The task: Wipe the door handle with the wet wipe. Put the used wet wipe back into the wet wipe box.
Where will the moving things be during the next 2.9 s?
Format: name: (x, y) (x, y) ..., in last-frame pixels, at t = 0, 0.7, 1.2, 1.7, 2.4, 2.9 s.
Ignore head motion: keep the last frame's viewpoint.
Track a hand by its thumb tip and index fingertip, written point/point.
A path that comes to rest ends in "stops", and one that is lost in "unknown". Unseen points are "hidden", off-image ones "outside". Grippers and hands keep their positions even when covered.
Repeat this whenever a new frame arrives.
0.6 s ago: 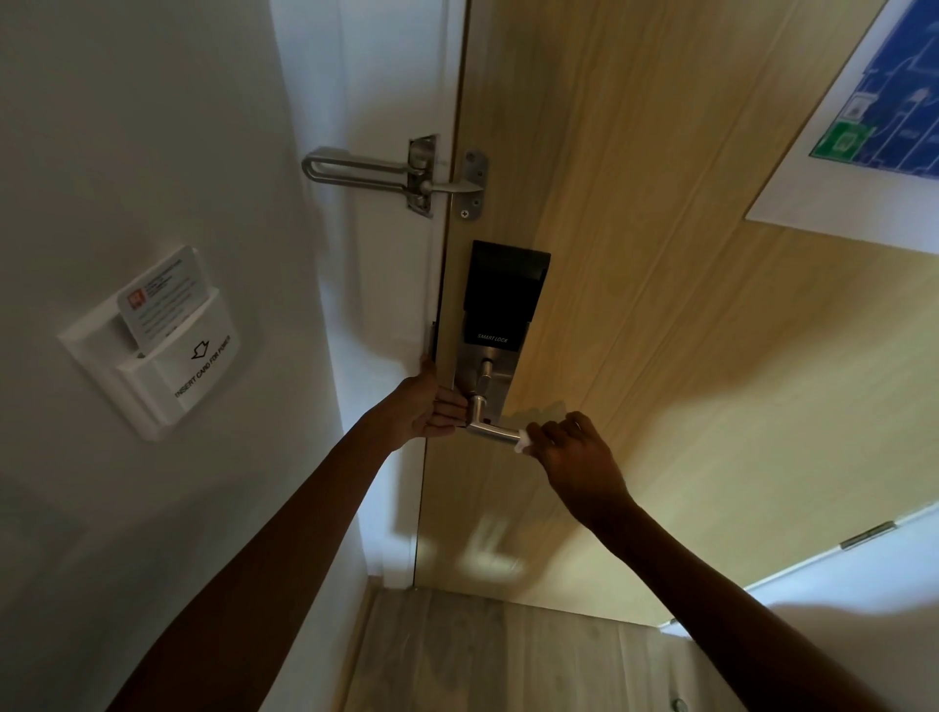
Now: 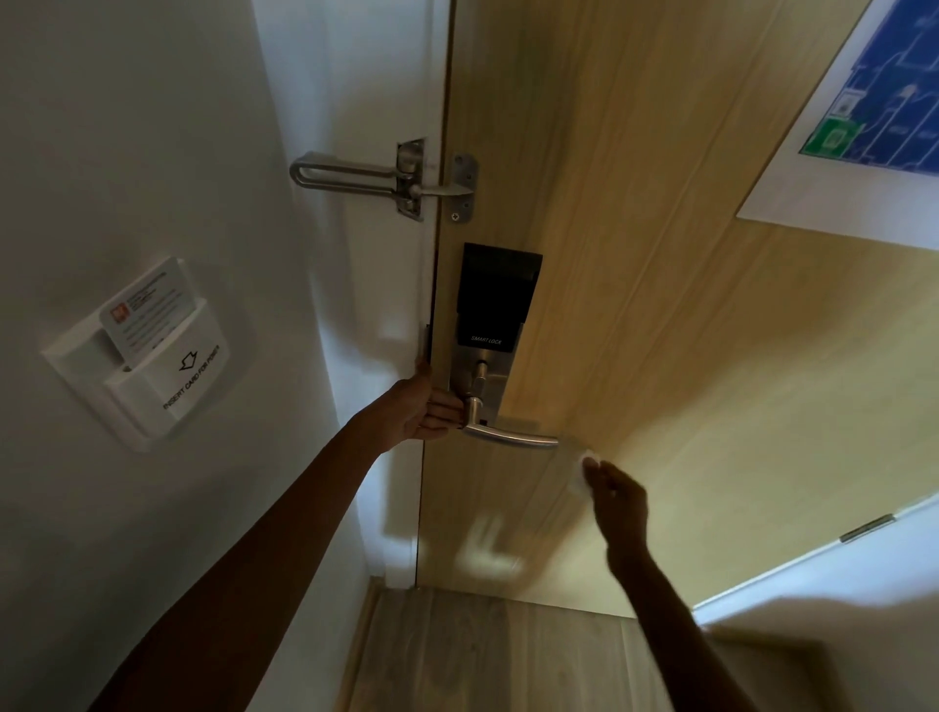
white wet wipe: (588, 465) (453, 439) (485, 449) (589, 444) (630, 496) (669, 546)
left hand: (431, 359)/(465, 412) (417, 347)/(446, 391) (417, 349)/(446, 391) (416, 366)/(445, 400) (416, 381)/(443, 409) (522, 474)/(545, 514)
right hand: (578, 467)/(573, 470) (467, 448)/(462, 437) (495, 453)/(493, 444) (589, 457)/(594, 442) (539, 441)/(524, 417) (672, 537)/(653, 539)

